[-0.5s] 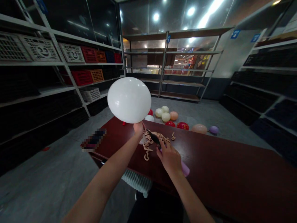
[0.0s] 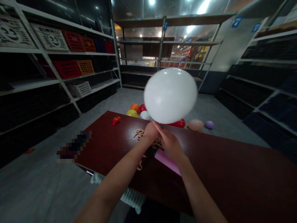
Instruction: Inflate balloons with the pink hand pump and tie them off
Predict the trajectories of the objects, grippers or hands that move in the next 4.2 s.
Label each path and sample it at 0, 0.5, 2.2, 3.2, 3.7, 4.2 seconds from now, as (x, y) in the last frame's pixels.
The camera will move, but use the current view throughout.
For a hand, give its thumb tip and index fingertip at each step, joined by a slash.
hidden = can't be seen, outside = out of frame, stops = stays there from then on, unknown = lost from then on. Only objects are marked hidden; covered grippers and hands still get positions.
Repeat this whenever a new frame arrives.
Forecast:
white balloon: (170, 95) (179, 111) hidden (188, 118) (185, 116) (169, 114)
beige balloon tie clip: hidden hidden (168, 135) (165, 126) (164, 113) (172, 120)
left hand: (158, 125)/(158, 127) (161, 132)/(160, 133) (168, 128)/(168, 129) (165, 122)/(160, 132) (161, 118)/(165, 118) (170, 131)/(174, 124)
right hand: (163, 136)/(155, 122) (166, 133)/(163, 128) unknown

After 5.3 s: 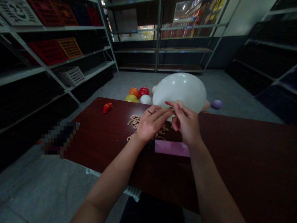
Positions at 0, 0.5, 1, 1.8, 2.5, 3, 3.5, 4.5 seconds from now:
white balloon: (180, 94) (185, 85) (223, 88) (169, 49) (165, 67) (177, 66) (171, 76) (171, 68)
beige balloon tie clip: (178, 105) (175, 112) (177, 106) (178, 98) (174, 95) (178, 99) (165, 93) (166, 91)
left hand: (167, 117)/(175, 112) (163, 100)/(165, 100) (187, 97)/(187, 96) (173, 92)/(177, 91) (173, 89)/(174, 91) (170, 93)/(170, 94) (160, 79)/(158, 85) (164, 81)/(157, 83)
right hand: (174, 104)/(165, 103) (168, 110)/(165, 116) (173, 110)/(175, 105) (179, 85)/(183, 92) (177, 89)/(183, 98) (175, 83)/(175, 98) (166, 95)/(165, 94) (161, 88)/(164, 94)

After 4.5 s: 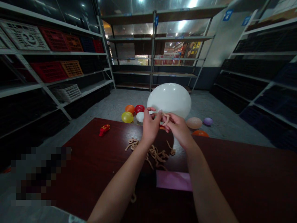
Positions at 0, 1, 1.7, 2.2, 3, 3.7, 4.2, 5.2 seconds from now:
white balloon: (169, 100) (163, 103) (163, 104) (164, 102) (163, 99) (167, 98) (166, 100) (161, 93)
beige balloon tie clip: (165, 120) (170, 114) (167, 115) (168, 116) (169, 118) (167, 118) (166, 119) (163, 113)
left hand: (162, 110)/(156, 111) (168, 115)/(170, 112) (165, 115)/(166, 116) (166, 117)/(165, 117) (166, 117)/(167, 116) (165, 120)/(164, 118) (164, 122)/(164, 120) (163, 111)/(158, 115)
right hand: (161, 118)/(163, 123) (171, 112)/(167, 115) (169, 114)/(166, 118) (170, 115)/(166, 117) (170, 114)/(167, 117) (170, 116)/(166, 121) (169, 119)/(165, 123) (165, 114)/(163, 122)

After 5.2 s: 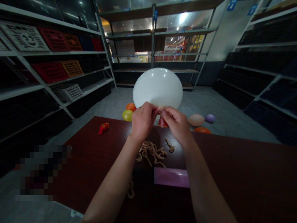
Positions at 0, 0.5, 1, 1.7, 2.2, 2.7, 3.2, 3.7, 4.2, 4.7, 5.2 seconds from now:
white balloon: (158, 89) (167, 96) (179, 93) (172, 94) (172, 91) (168, 92) (148, 119) stops
pink hand pump: (169, 177) (169, 177) (169, 177) (169, 177) (169, 177) (169, 177) (163, 178) (150, 167) (148, 184) (172, 208) (187, 216)
red balloon with gold print: (104, 128) (104, 128) (104, 128) (104, 128) (104, 128) (104, 128) (104, 128) (104, 128) (105, 131) (114, 149) (134, 162)
beige balloon tie clip: (160, 110) (152, 110) (159, 106) (146, 113) (148, 113) hidden hidden hidden hidden hidden hidden
left hand: (160, 107)/(155, 112) (141, 95)/(141, 105) (160, 102)/(158, 102) (130, 95)/(142, 106) (133, 94)/(144, 106) (171, 108)/(170, 101) (128, 126)/(129, 121) (104, 137)/(101, 131) (101, 130)/(101, 132) (115, 151)/(113, 151) (144, 161)/(146, 162)
right hand: (162, 111)/(160, 119) (151, 116)/(150, 122) (159, 109)/(161, 119) (150, 120)/(155, 130) (154, 118)/(160, 128) (182, 126)/(179, 117) (159, 180)/(160, 158) (149, 171)/(150, 154) (140, 169)/(141, 169) (168, 186)/(161, 186) (186, 192)/(168, 190)

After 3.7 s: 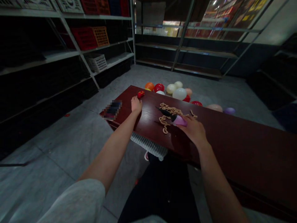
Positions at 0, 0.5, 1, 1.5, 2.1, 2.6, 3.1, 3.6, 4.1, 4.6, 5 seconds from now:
pink hand pump: (180, 121) (180, 127) (194, 140) (203, 143) (202, 149) stops
red balloon with gold print: (141, 95) (142, 96) (160, 104) (168, 117) (168, 108) (176, 102) (180, 104) (183, 110) (180, 104) (184, 106) (182, 108)
left hand: (141, 101)/(138, 96) (140, 95)/(140, 96) (160, 105)/(159, 105) (175, 118)/(178, 118) (179, 108)/(184, 101) (184, 102)/(191, 95) (188, 106)/(193, 105) (191, 112)/(195, 112) (187, 109)/(193, 99) (186, 101)/(191, 109) (189, 107)/(191, 110)
right hand: (178, 124)/(180, 115) (176, 119)/(173, 121) (194, 130)/(187, 131) (207, 132)/(191, 133) (204, 137)/(189, 139) (202, 138)/(188, 139) (203, 138)/(189, 138) (202, 137)/(188, 138) stops

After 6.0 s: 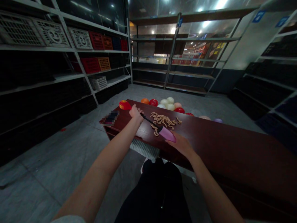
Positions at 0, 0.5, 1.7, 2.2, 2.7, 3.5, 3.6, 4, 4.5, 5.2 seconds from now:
pink hand pump: (167, 134) (168, 130) (164, 129) (168, 128) stops
red balloon with gold print: (125, 105) (127, 100) (119, 100) (131, 100) (144, 104) (120, 100) (123, 102) (143, 102) (137, 101) (120, 96)
left hand: (135, 103)/(136, 108) (133, 95)/(139, 103) (126, 94)/(131, 103) (139, 100)/(142, 106) (152, 105)/(155, 111) (127, 95)/(133, 102) (129, 95)/(135, 103) (151, 100)/(155, 109) (147, 100)/(150, 107) (130, 92)/(135, 101)
right hand: (167, 140)/(168, 132) (169, 133)/(171, 126) (167, 133)/(169, 126) (169, 132)/(172, 126) (170, 132)/(172, 125) (168, 133)/(170, 126) (169, 133)/(171, 126) (170, 132)/(173, 125) (167, 132)/(170, 126) (168, 133)/(171, 126)

